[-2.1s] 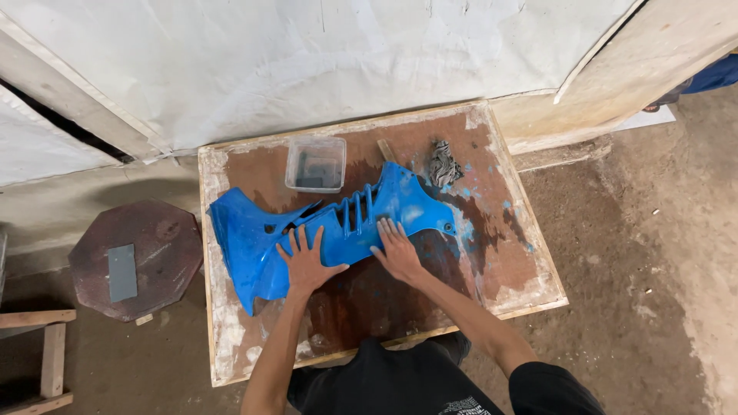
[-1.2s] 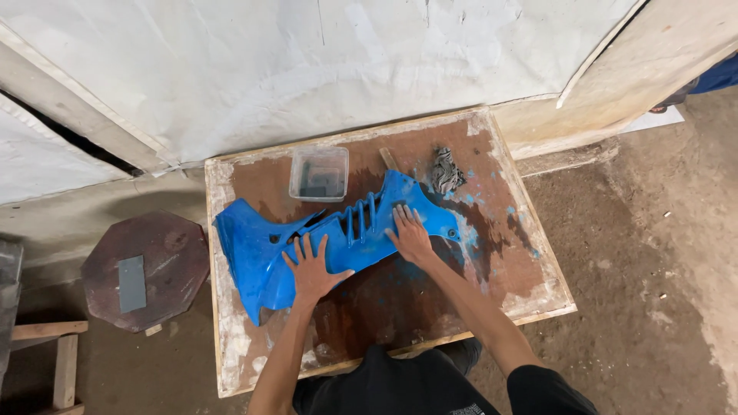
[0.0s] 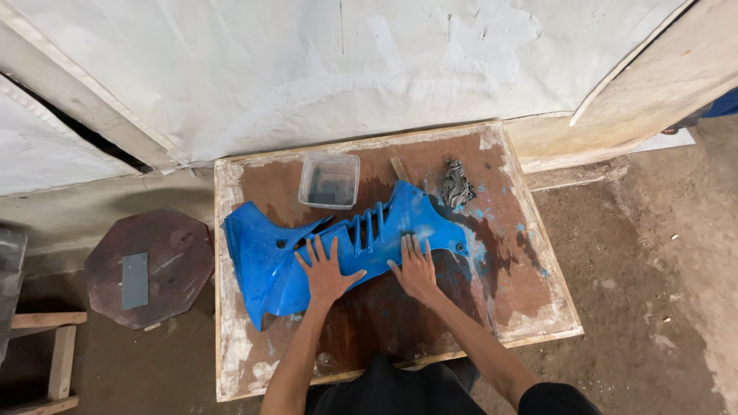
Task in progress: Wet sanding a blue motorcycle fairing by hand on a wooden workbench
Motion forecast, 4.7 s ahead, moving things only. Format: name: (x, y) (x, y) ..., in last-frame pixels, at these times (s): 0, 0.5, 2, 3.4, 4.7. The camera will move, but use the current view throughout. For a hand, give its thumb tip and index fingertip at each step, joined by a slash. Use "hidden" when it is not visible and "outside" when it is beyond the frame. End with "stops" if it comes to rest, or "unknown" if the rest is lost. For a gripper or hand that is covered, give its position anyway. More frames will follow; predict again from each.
small dark sandpaper piece: (409, 242) (406, 231) (404, 220) (405, 226) (401, 232)
right hand: (386, 261)/(401, 238) (386, 251)/(397, 229) (383, 236)/(397, 216) (383, 244)/(398, 221) (383, 251)/(393, 228)

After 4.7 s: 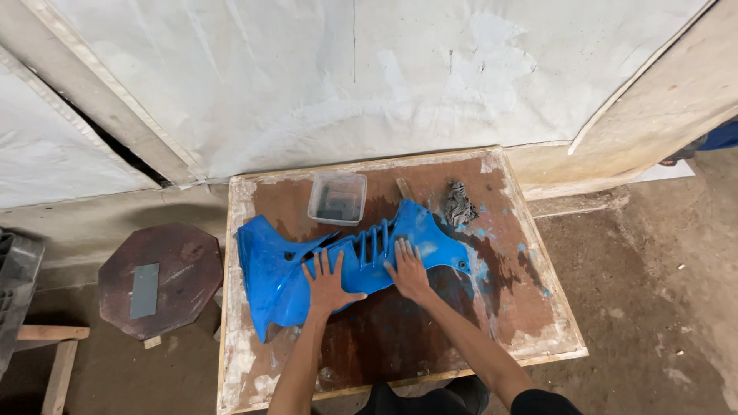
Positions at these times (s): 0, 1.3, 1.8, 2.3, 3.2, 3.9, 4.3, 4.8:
small dark sandpaper piece: (402, 246) (405, 249) (384, 274) (428, 249) (385, 237) (346, 200) stops
left hand: (366, 295)/(340, 251) (359, 300)/(339, 251) (357, 304)/(339, 253) (353, 308)/(338, 256) (352, 291)/(340, 265) (353, 288)/(342, 262) stops
right hand: (384, 263)/(395, 242) (385, 268)/(398, 245) (371, 296)/(374, 271) (417, 260)/(421, 245) (382, 241)/(376, 236) (396, 260)/(392, 251) (382, 282)/(384, 260) (376, 298)/(370, 278)

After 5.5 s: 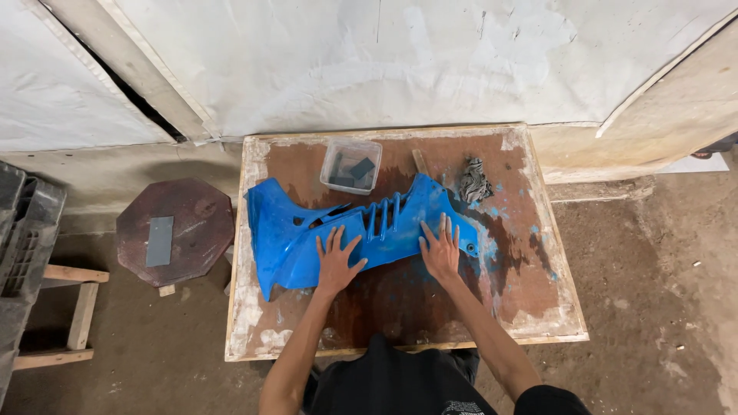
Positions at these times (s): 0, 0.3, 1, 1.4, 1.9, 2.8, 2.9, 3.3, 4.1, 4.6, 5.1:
blue motorcycle fairing: (354, 235) (355, 236) (353, 234) (354, 236) (354, 237) (355, 235) (356, 236) (347, 223) stops
left hand: (365, 257)/(359, 236) (381, 253)/(378, 232) (384, 259)/(382, 231) (384, 260)/(382, 231) (384, 261)/(381, 233) (360, 238)/(338, 209) (361, 239)/(342, 210) (361, 237)/(342, 196) (358, 234)/(348, 202) (357, 231)/(347, 200) (358, 226)/(346, 196)
right hand: (421, 237)/(421, 221) (402, 242)/(405, 224) (391, 231)/(399, 214) (383, 240)/(390, 219) (388, 238)/(393, 217) (431, 206)/(450, 191) (433, 207)/(452, 194) (439, 201)/(460, 188) (387, 260)/(398, 234) (392, 224)/(393, 216) (387, 210)/(399, 196)

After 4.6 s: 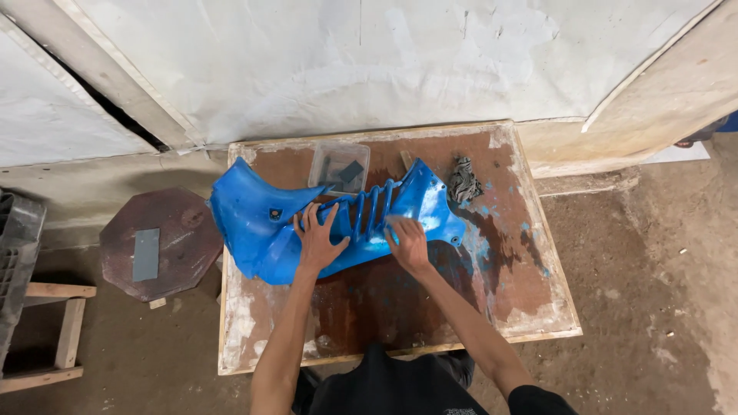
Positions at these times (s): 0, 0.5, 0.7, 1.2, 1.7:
blue motorcycle fairing: (336, 231) (336, 228) (337, 228) (340, 231) (346, 246)
left hand: (348, 237)/(336, 206) (348, 231)/(335, 201) (350, 231)/(337, 200) (349, 234)/(337, 209) (354, 244)/(344, 220)
right hand: (383, 228)/(384, 220) (378, 214)/(389, 199) (379, 214)/(389, 198) (436, 202)/(444, 205) (430, 227)/(443, 216)

